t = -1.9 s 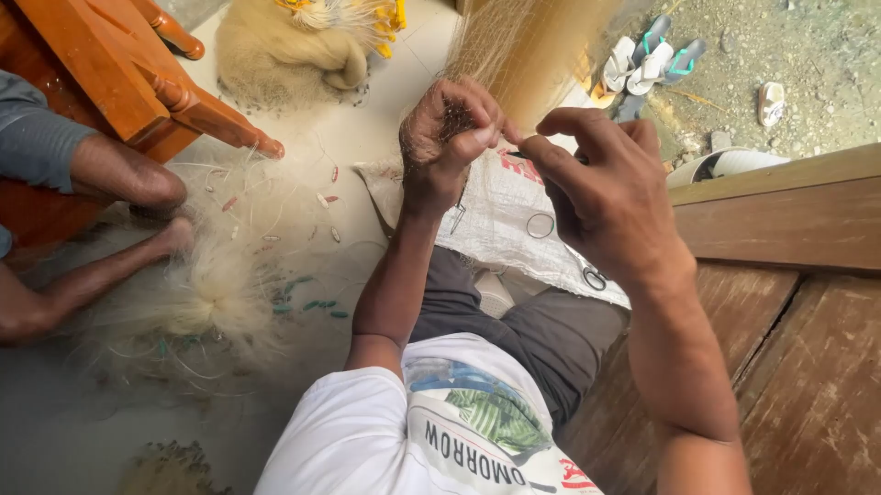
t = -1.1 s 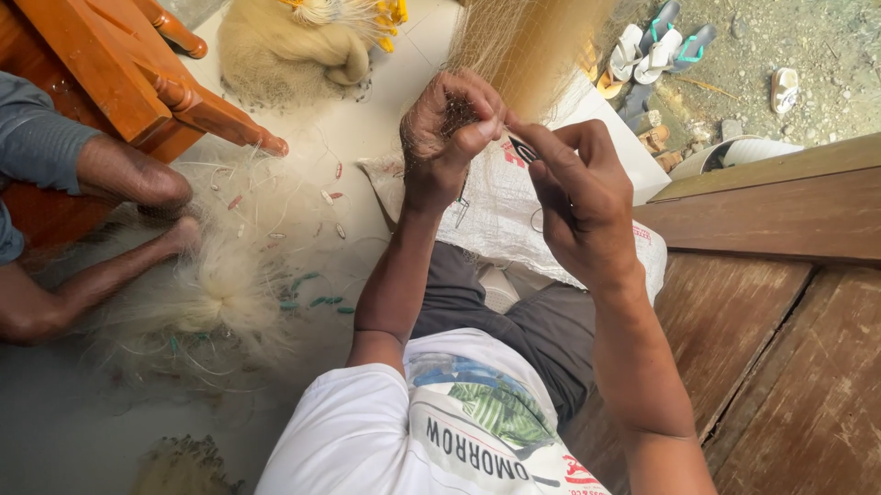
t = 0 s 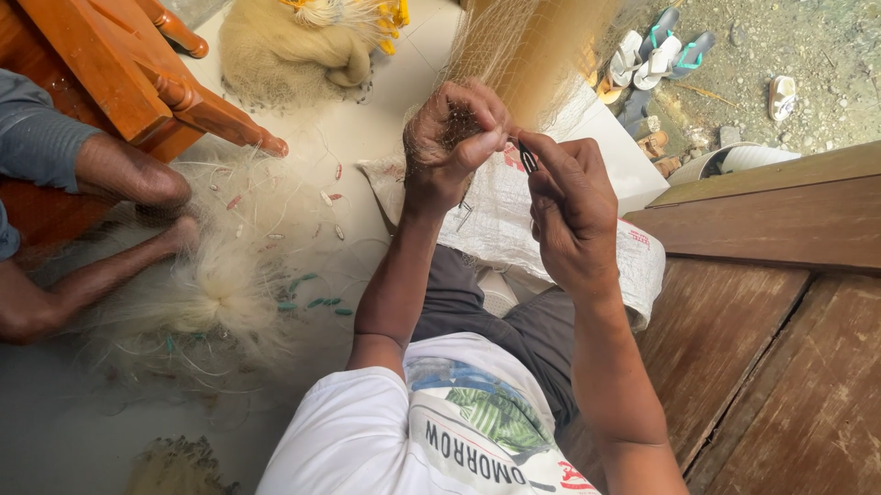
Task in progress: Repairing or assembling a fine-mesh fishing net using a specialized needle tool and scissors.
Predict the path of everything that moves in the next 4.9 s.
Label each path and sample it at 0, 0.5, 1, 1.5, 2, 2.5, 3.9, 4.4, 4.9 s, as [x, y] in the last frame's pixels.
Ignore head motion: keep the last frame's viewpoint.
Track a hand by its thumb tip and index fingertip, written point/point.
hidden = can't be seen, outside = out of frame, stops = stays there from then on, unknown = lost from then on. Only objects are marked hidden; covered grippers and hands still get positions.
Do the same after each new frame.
fine-mesh beige fishing net: [479, 74] [482, 74] [490, 80] [500, 92] [499, 97] [497, 96] [506, 98] [500, 88] [504, 89]
black netting needle: [530, 162] [529, 164] [532, 167] [545, 178] [552, 178] [543, 176] [553, 142] [630, 232] [571, 173]
left hand: [494, 141]/[484, 128] [494, 140]/[482, 125] [488, 126]/[518, 86] [522, 138]/[522, 131] [530, 148]/[525, 155] [532, 143]/[530, 155] [545, 155]/[537, 157] [535, 148]/[532, 149] [531, 163]/[523, 161]
right hand: [539, 188]/[522, 139] [535, 183]/[526, 141] [540, 169]/[535, 133] [553, 180]/[550, 143] [559, 177]/[565, 138] [544, 189]/[551, 157] [542, 148]/[548, 121] [647, 250]/[647, 230] [589, 151]/[555, 140]

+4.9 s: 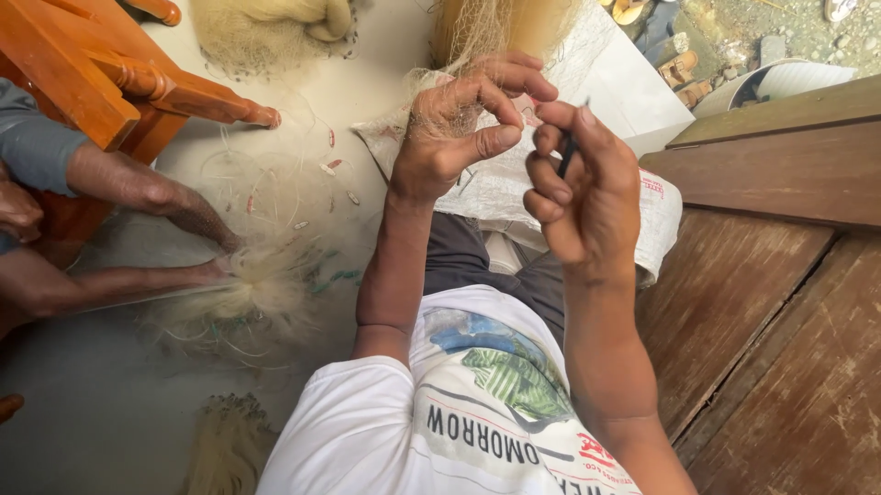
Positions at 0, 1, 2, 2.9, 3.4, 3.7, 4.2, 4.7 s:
black netting needle: [569, 146] [553, 146] [586, 186] [600, 180] [571, 210] [564, 210] [597, 168] [600, 176]
left hand: [517, 140]/[506, 139] [493, 137]/[499, 132] [514, 155]/[517, 150] [512, 150]/[508, 151] [510, 149]/[511, 152] [512, 158]/[510, 159] [509, 153]/[506, 154] [498, 150]/[496, 154]
right hand: [590, 118]/[548, 105] [538, 144]/[531, 136] [561, 181]/[554, 172] [576, 176]/[569, 174] [543, 212]/[538, 204] [542, 208]/[534, 201] [576, 161]/[568, 156] [581, 171]/[572, 170]

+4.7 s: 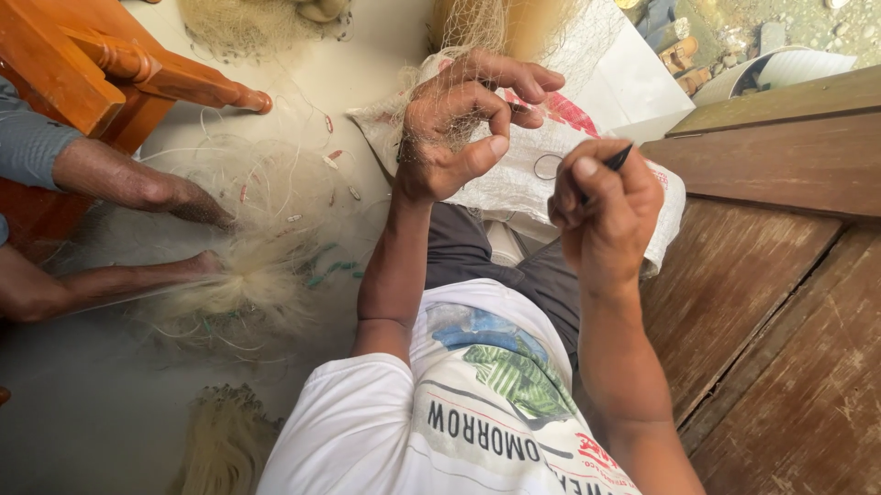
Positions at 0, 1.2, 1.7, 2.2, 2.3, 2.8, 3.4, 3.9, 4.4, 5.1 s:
fine-mesh beige fishing net: [475, 44] [495, 58] [497, 59] [489, 58] [483, 53] [467, 51] [468, 53] [477, 50] [473, 51] [457, 69]
black netting needle: [606, 168] [558, 228] [548, 252] [555, 245] [568, 237] [581, 223] [571, 208] [563, 137] [555, 140] [572, 140]
left hand: [502, 141]/[500, 145] [524, 161]/[514, 164] [521, 163]/[512, 166] [509, 152]/[511, 159] [508, 141]/[507, 146] [491, 144]/[484, 146] [500, 149]/[482, 150] [507, 151]/[492, 148] [482, 129]/[464, 135] [482, 136]/[487, 127]
right hand: [586, 163]/[576, 161] [536, 230]/[530, 226] [522, 245]/[513, 240] [530, 237]/[521, 234] [539, 228]/[535, 222] [550, 208]/[547, 198] [541, 196]/[536, 190] [521, 125]/[520, 120] [516, 130]/[516, 124] [534, 130]/[539, 118]

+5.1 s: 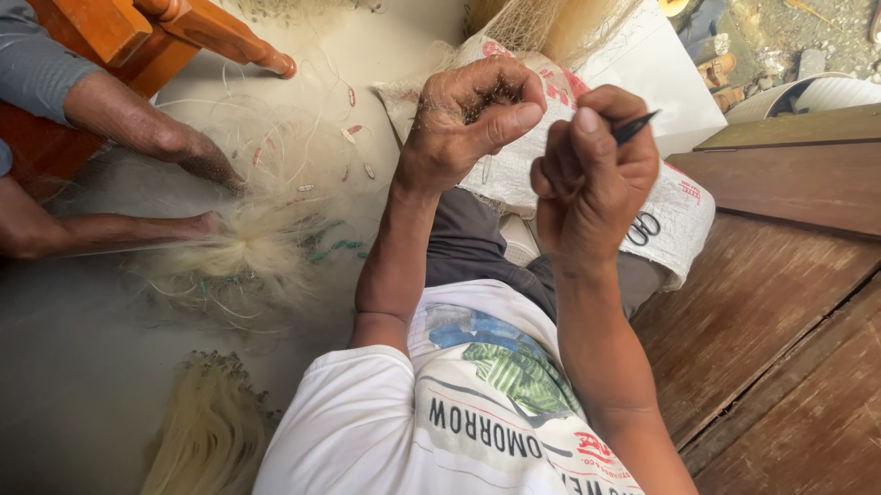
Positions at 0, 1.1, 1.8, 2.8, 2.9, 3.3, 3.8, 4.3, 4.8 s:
fine-mesh beige fishing net: [512, 44] [507, 53] [509, 44] [520, 41] [518, 39] [499, 32] [494, 44] [513, 45] [497, 33]
black netting needle: [624, 132] [571, 126] [761, 303] [602, 115] [600, 105] [608, 102] [611, 75] [568, 160] [690, 216]
left hand: [528, 118]/[535, 110] [539, 136]/[543, 127] [535, 121]/[540, 115] [542, 123]/[545, 116] [539, 118]/[541, 112] [526, 109]/[522, 98] [535, 132]/[536, 127] [544, 139]/[549, 129] [525, 133]/[530, 132]
right hand: [585, 117]/[591, 105] [562, 122]/[571, 110] [781, 348]/[811, 302] [601, 126]/[594, 106] [592, 115]/[594, 96] [609, 99]/[606, 90] [580, 59]/[610, 89] [529, 178]/[536, 185] [706, 229]/[723, 199]

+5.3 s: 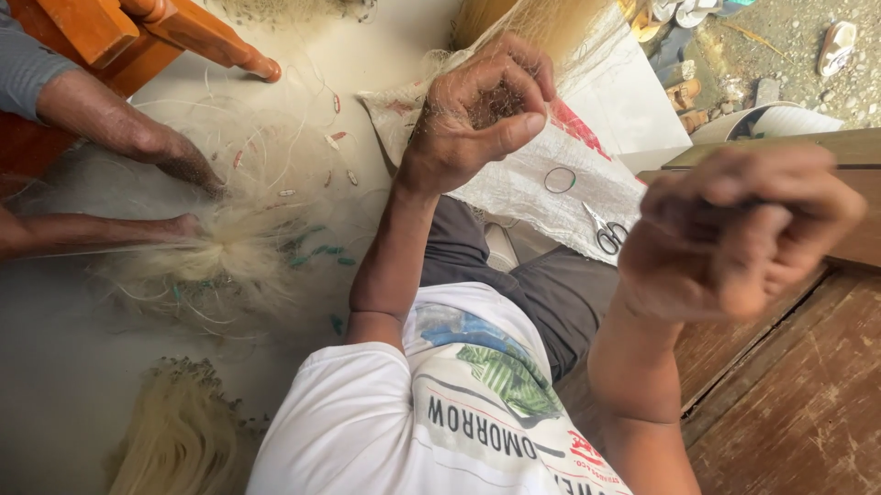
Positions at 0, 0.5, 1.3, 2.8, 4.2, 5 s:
fine-mesh beige fishing net: [512, 36] [513, 33] [502, 29] [499, 32] [508, 31] [544, 48]
black netting needle: [723, 210] [611, 158] [660, 134] [661, 143] [618, 187] [679, 184]
left hand: [538, 125]/[536, 124] [534, 116]/[529, 115] [522, 98]/[519, 99] [501, 100]/[494, 88] [510, 100]/[506, 81] [546, 133]/[553, 115]
right hand: [777, 208]/[773, 196] [559, 133]/[577, 126] [614, 99]/[621, 105] [613, 115]/[620, 125] [584, 188]/[590, 184] [640, 181]/[651, 177]

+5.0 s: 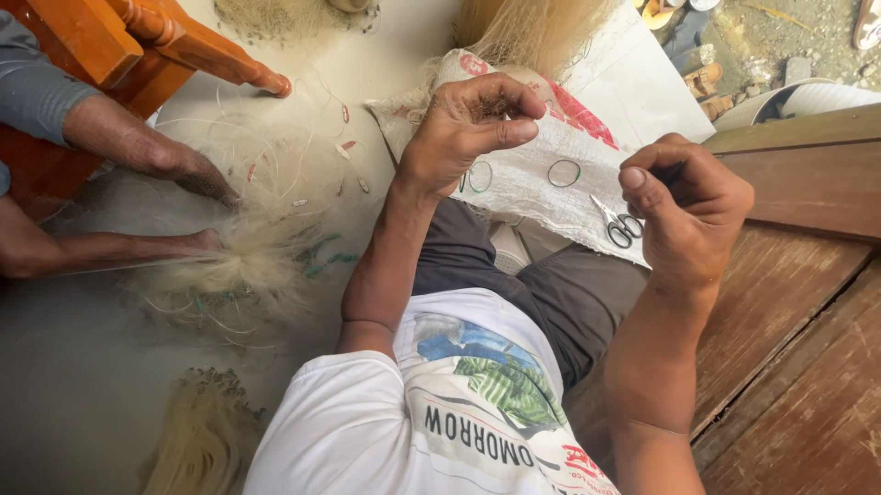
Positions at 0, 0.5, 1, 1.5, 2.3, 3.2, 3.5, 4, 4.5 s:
fine-mesh beige fishing net: [520, 49] [511, 56] [508, 51] [502, 52] [498, 50] [488, 51] [505, 51] [496, 45] [478, 31]
black netting needle: [666, 176] [648, 185] [643, 203] [673, 203] [636, 206] [607, 232] [581, 264] hidden hidden
left hand: [529, 133]/[535, 114] [515, 157]/[520, 153] [524, 147]/[516, 137] [533, 153]/[519, 148] [527, 128]/[519, 124] [516, 145]/[486, 121] [538, 164]/[495, 140] [537, 147]/[504, 125] [518, 121]/[480, 94]
right hand: [626, 175]/[637, 170] [609, 186]/[617, 185] [609, 208]/[605, 199] [648, 215]/[640, 205] [603, 213]/[597, 205] [570, 219]/[566, 207] [566, 251]/[560, 229] [520, 106]/[492, 85] [530, 93]/[533, 89]

